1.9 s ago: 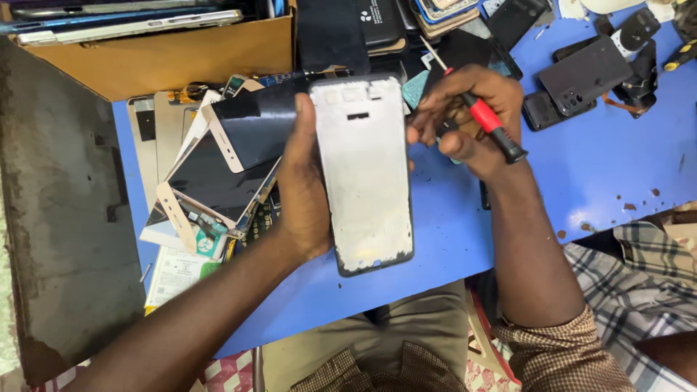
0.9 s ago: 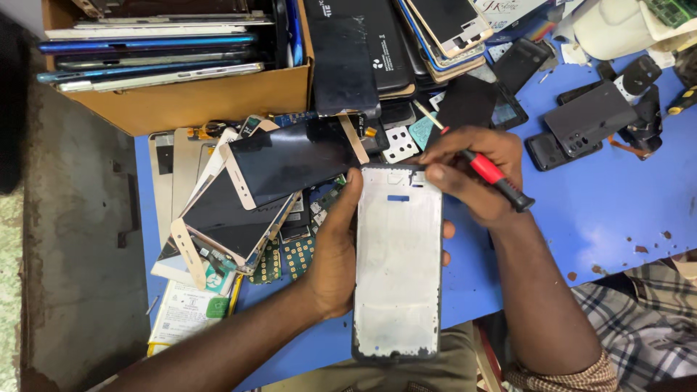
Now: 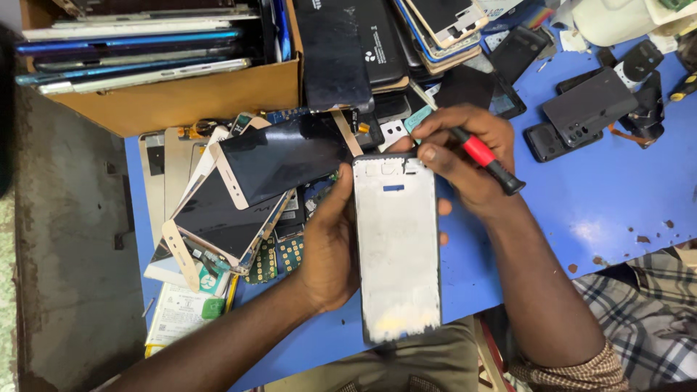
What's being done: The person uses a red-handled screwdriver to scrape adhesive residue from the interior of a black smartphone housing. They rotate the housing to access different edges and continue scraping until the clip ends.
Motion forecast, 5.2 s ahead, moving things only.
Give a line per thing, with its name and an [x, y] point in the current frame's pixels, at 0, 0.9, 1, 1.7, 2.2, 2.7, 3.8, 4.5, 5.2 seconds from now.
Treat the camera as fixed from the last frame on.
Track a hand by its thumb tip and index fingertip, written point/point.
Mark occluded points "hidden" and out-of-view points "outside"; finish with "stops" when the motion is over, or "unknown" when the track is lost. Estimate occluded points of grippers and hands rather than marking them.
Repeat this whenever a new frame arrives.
black phone housing with silver interior: [397, 248] [371, 223] [373, 228] [369, 230] [368, 227] [371, 223] [381, 229] [374, 224] [372, 223]
red-handled screwdriver: [468, 143] [471, 180] [472, 184] [470, 187] [458, 190] [463, 180] [488, 174] [477, 182] [483, 180]
left hand: [334, 165]/[410, 157] [306, 154]/[408, 176] [307, 153]/[406, 172] [308, 157]/[405, 181] [306, 154]/[398, 176] [307, 150]/[405, 172] [332, 156]/[412, 176] [325, 159]/[401, 173] [319, 159]/[404, 168]
right hand: [424, 149]/[424, 133] [420, 182]/[420, 171] [421, 180]/[420, 170] [416, 178]/[416, 174] [407, 179]/[407, 174] [416, 172]/[415, 164] [442, 161]/[440, 152] [428, 166]/[432, 163] [431, 166]/[435, 161]

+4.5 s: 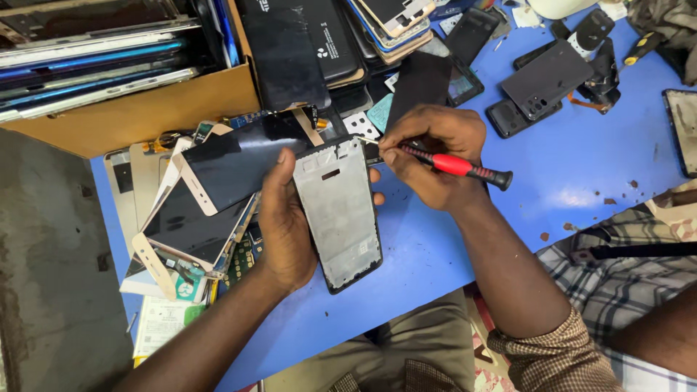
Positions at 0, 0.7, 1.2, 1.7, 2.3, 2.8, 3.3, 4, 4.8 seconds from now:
black phone housing with silver interior: [339, 212] [336, 211] [336, 213] [341, 219] [350, 230] [352, 230] [351, 231] [347, 223] [346, 227]
red-handled screwdriver: [436, 160] [441, 157] [443, 158] [432, 160] [406, 179] [398, 202] [398, 189] [396, 196] [393, 200]
left hand: [280, 153]/[362, 159] [274, 154]/[364, 154] [275, 157]/[364, 160] [281, 158]/[364, 163] [299, 159]/[356, 167] [297, 158]/[357, 153] [300, 158]/[354, 154] [294, 156]/[355, 153] [297, 156]/[346, 148]
right hand: [387, 150]/[390, 146] [390, 149]/[392, 144] [392, 149]/[394, 143] [386, 156]/[386, 152] [360, 180]/[360, 170] [350, 220]/[350, 203] [345, 197]/[346, 185] [348, 214]/[348, 204] [353, 217]/[353, 208]

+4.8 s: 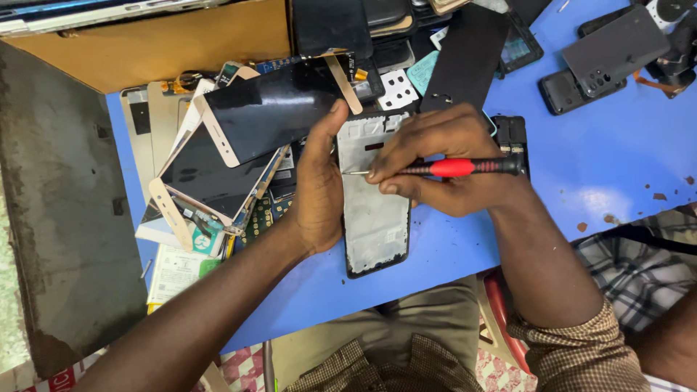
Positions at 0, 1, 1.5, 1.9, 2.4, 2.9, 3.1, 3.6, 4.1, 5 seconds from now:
black phone housing with silver interior: [375, 194] [375, 193] [375, 192] [373, 191] [362, 195] [381, 155] [363, 168] [365, 179] [366, 181] [369, 184]
red-handled screwdriver: [433, 169] [438, 149] [440, 145] [441, 148] [508, 113] [490, 104] [454, 124] [422, 184] [427, 187] [429, 193]
left hand: [331, 109]/[383, 107] [335, 102]/[401, 121] [334, 95]/[412, 137] [333, 95]/[407, 135] [361, 99]/[360, 93] [306, 99]/[399, 99] [274, 90]/[407, 103] [302, 99]/[391, 104] [310, 107]/[387, 105] [316, 116]/[388, 113]
right hand: [385, 184]/[387, 173] [384, 172]/[384, 160] [387, 151]/[384, 135] [383, 158]/[382, 142] [473, 107]/[444, 101] [413, 111]/[437, 89] [392, 121]/[410, 102] [360, 187]/[372, 162] [367, 190]/[379, 167] [367, 194]/[381, 169]

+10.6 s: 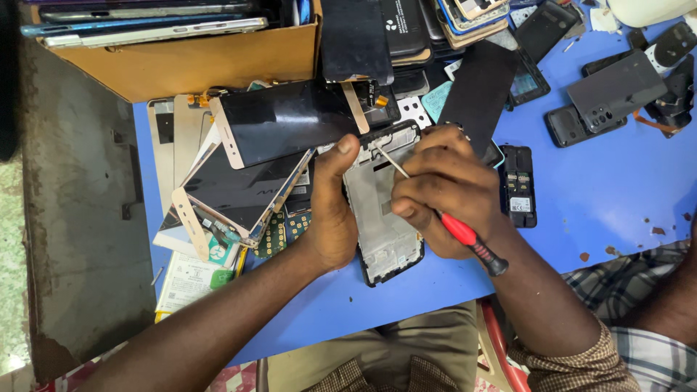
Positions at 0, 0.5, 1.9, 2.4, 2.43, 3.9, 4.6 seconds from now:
red-handled screwdriver: [443, 215] [451, 226] [493, 208] [452, 217] [447, 219] [422, 217] [436, 224]
left hand: [342, 141]/[400, 140] [348, 145]/[403, 143] [364, 153]/[420, 184] [343, 140]/[394, 144] [342, 140]/[395, 142] [343, 140]/[383, 139] [343, 134]/[391, 136]
right hand: [386, 213]/[397, 191] [391, 228]/[401, 205] [452, 205]/[433, 206] [393, 213]/[403, 192] [389, 214]/[401, 192] [374, 198]/[392, 188] [377, 217]/[395, 198]

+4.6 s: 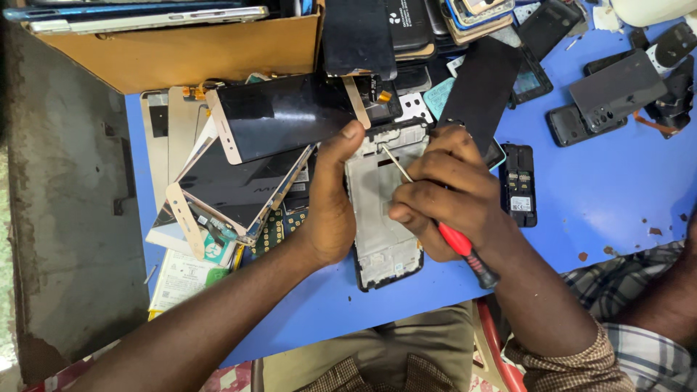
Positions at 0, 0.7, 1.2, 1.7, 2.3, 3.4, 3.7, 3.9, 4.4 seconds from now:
red-handled screwdriver: [440, 221] [415, 221] [411, 220] [409, 219] [413, 221] [426, 216] [429, 215] [431, 216] [437, 218]
right hand: [379, 214]/[398, 195] [366, 207]/[386, 195] [365, 209]/[382, 193] [362, 211]/[381, 194] [363, 208]/[381, 191] [376, 194]/[399, 184] [378, 194]/[403, 182] [378, 194]/[404, 182] [383, 197]/[408, 184]

